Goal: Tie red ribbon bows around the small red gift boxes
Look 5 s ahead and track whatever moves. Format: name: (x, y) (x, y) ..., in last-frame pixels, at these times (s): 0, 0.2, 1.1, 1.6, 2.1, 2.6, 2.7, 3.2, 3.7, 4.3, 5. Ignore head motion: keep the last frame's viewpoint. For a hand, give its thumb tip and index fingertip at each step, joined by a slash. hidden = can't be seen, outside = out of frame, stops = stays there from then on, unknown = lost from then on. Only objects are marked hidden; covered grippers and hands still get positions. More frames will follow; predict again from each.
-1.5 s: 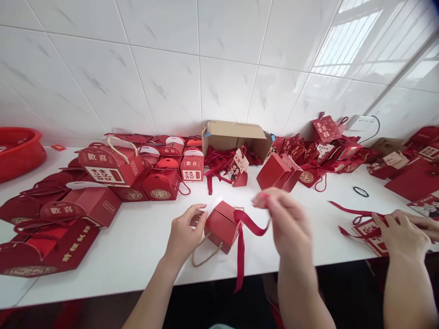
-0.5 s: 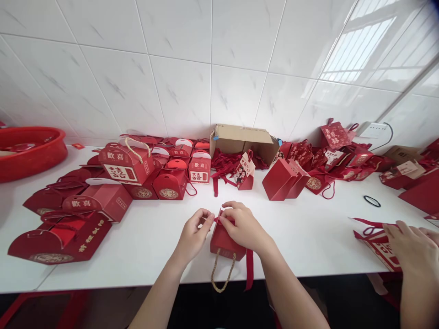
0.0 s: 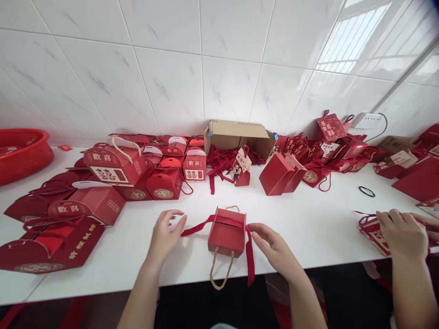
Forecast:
red satin ribbon: (227, 220) (225, 219) (220, 223) (222, 227) (223, 225) (222, 223) (221, 223) (221, 225) (219, 234) (219, 238) (222, 194)
left hand: (186, 218)/(184, 217) (209, 215)/(207, 222) (194, 219)/(182, 234) (199, 226)/(192, 239) (192, 249)/(195, 249) (177, 221)/(181, 217) (171, 219)/(175, 217) (155, 204)/(158, 204) (204, 180)/(202, 180) (208, 179)/(208, 187) (232, 198)/(231, 201)
right hand: (253, 231)/(247, 227) (243, 234)/(239, 230) (243, 216)/(249, 226) (239, 223)/(243, 231) (251, 245)/(244, 249) (256, 227)/(250, 219) (257, 226)/(254, 221) (279, 208)/(276, 209) (260, 183)/(258, 179) (262, 184)/(261, 185) (236, 198)/(230, 197)

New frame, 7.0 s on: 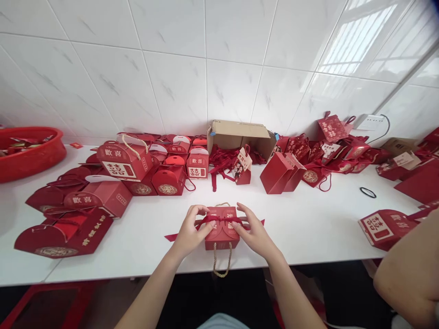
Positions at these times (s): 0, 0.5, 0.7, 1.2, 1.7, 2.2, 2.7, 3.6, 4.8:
red satin ribbon: (222, 220) (220, 221) (221, 220) (221, 222) (230, 222) (228, 215) (224, 218) (228, 217) (234, 223)
left hand: (212, 220)/(208, 214) (214, 222)/(202, 229) (214, 222)/(200, 226) (213, 223)/(198, 229) (230, 231)/(223, 216) (220, 212)/(218, 203) (211, 214)/(207, 214) (223, 212)/(224, 206) (232, 214)/(236, 220)
right hand: (234, 222)/(235, 205) (230, 227)/(238, 232) (235, 219)/(240, 230) (238, 223)/(243, 229) (248, 222)/(247, 233) (233, 220)/(229, 208) (229, 217)/(225, 222) (225, 214)/(221, 225) (225, 217)/(231, 207)

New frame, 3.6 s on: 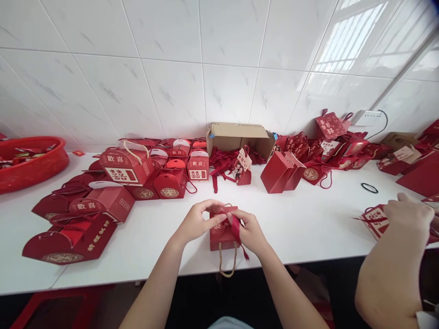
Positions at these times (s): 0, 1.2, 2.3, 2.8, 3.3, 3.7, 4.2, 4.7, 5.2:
small red gift box with tan rope handles: (224, 228) (224, 229) (224, 228) (223, 230) (225, 231) (226, 239) stops
red satin ribbon: (230, 218) (237, 223) (225, 215) (227, 210) (229, 217) (228, 227) (224, 229) (223, 231) (226, 232)
left hand: (225, 212)/(226, 207) (234, 214)/(238, 220) (221, 215)/(224, 217) (223, 214)/(224, 211) (221, 219)/(225, 218) (220, 225)/(226, 225) (214, 225)/(220, 228) (210, 229)/(221, 224) (221, 231)/(221, 234)
right hand: (227, 215)/(223, 225) (227, 217)/(233, 207) (230, 217)/(224, 216) (227, 214)/(223, 223) (229, 227)/(224, 222) (240, 226)/(230, 214) (243, 227)/(224, 222) (241, 230)/(227, 223) (241, 228)/(231, 229)

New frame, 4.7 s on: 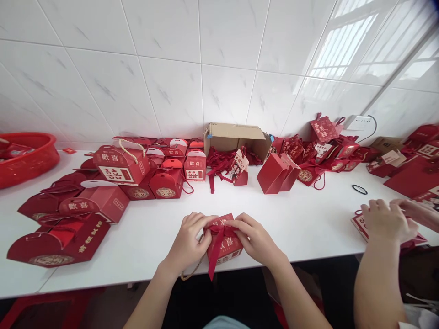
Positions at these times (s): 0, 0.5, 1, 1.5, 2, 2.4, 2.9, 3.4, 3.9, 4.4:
red satin ribbon: (219, 231) (223, 233) (222, 232) (217, 232) (217, 233) (229, 231) (226, 231) stops
left hand: (207, 230)/(218, 225) (218, 232)/(218, 234) (217, 225)/(217, 232) (214, 223)/(214, 228) (209, 218)/(211, 221) (229, 228)/(229, 231) (221, 226)/(220, 224) (208, 224)/(206, 223) (210, 226)/(211, 226) (213, 228)/(211, 232)
right hand: (238, 230)/(224, 223) (238, 229)/(228, 229) (240, 229)/(227, 230) (239, 234)/(221, 230) (238, 238)/(220, 240) (242, 228)/(234, 224) (249, 226)/(235, 224) (247, 233)/(236, 219) (236, 237)/(241, 239) (235, 239)/(240, 240)

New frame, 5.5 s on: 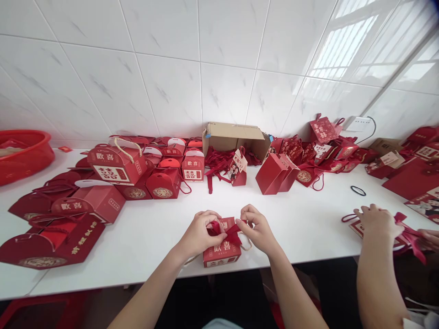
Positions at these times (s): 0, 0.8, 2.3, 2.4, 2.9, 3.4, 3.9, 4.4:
small red gift box with tan rope handles: (222, 243) (225, 237) (227, 237) (228, 237) (225, 235) (224, 234) (223, 235) (218, 235)
red satin ribbon: (227, 233) (227, 224) (230, 221) (230, 221) (229, 221) (228, 219) (228, 221) (215, 222)
left hand: (225, 235)/(223, 236) (225, 220)/(224, 225) (228, 225)/(227, 225) (227, 225)/(227, 224) (225, 223)/(225, 223) (225, 223)/(220, 222) (226, 222)/(220, 205) (210, 222)/(201, 232)
right hand: (237, 220)/(245, 230) (237, 217)/(253, 231) (242, 217)/(242, 228) (238, 220)/(242, 231) (240, 233)/(249, 244) (245, 240)/(247, 251) (255, 222)/(261, 231) (223, 222)/(221, 225)

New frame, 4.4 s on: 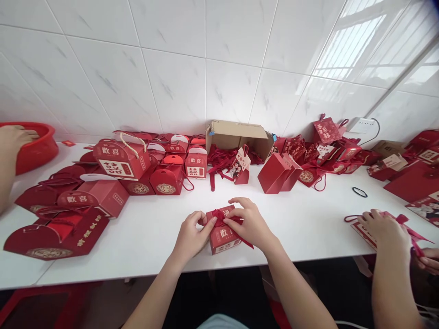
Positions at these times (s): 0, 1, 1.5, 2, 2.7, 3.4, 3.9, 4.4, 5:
small red gift box with tan rope handles: (224, 230) (225, 229) (224, 229) (305, 206) (356, 191) stops
red satin ribbon: (221, 218) (226, 221) (225, 224) (314, 201) (363, 184) stops
small red gift box with gold emblem and red cord handles: (167, 177) (167, 177) (167, 177) (167, 177) (169, 174) (200, 230) (203, 235) (214, 229) (220, 229)
red satin ribbon: hidden hidden hidden hidden hidden (221, 176) (223, 172) (226, 187) (231, 214)
left hand: (213, 218)/(204, 228) (197, 228)/(196, 241) (205, 252)/(209, 234) (200, 243)/(202, 239) (179, 183)/(166, 175) (187, 250)/(191, 231) (194, 260)/(187, 218) (200, 244)/(197, 210) (216, 222)/(223, 220)
right hand: (226, 219)/(224, 221) (240, 224)/(237, 208) (356, 214)/(350, 203) (311, 218)/(337, 202) (280, 229)/(283, 222) (220, 191)/(210, 185) (229, 177)/(226, 179) unknown

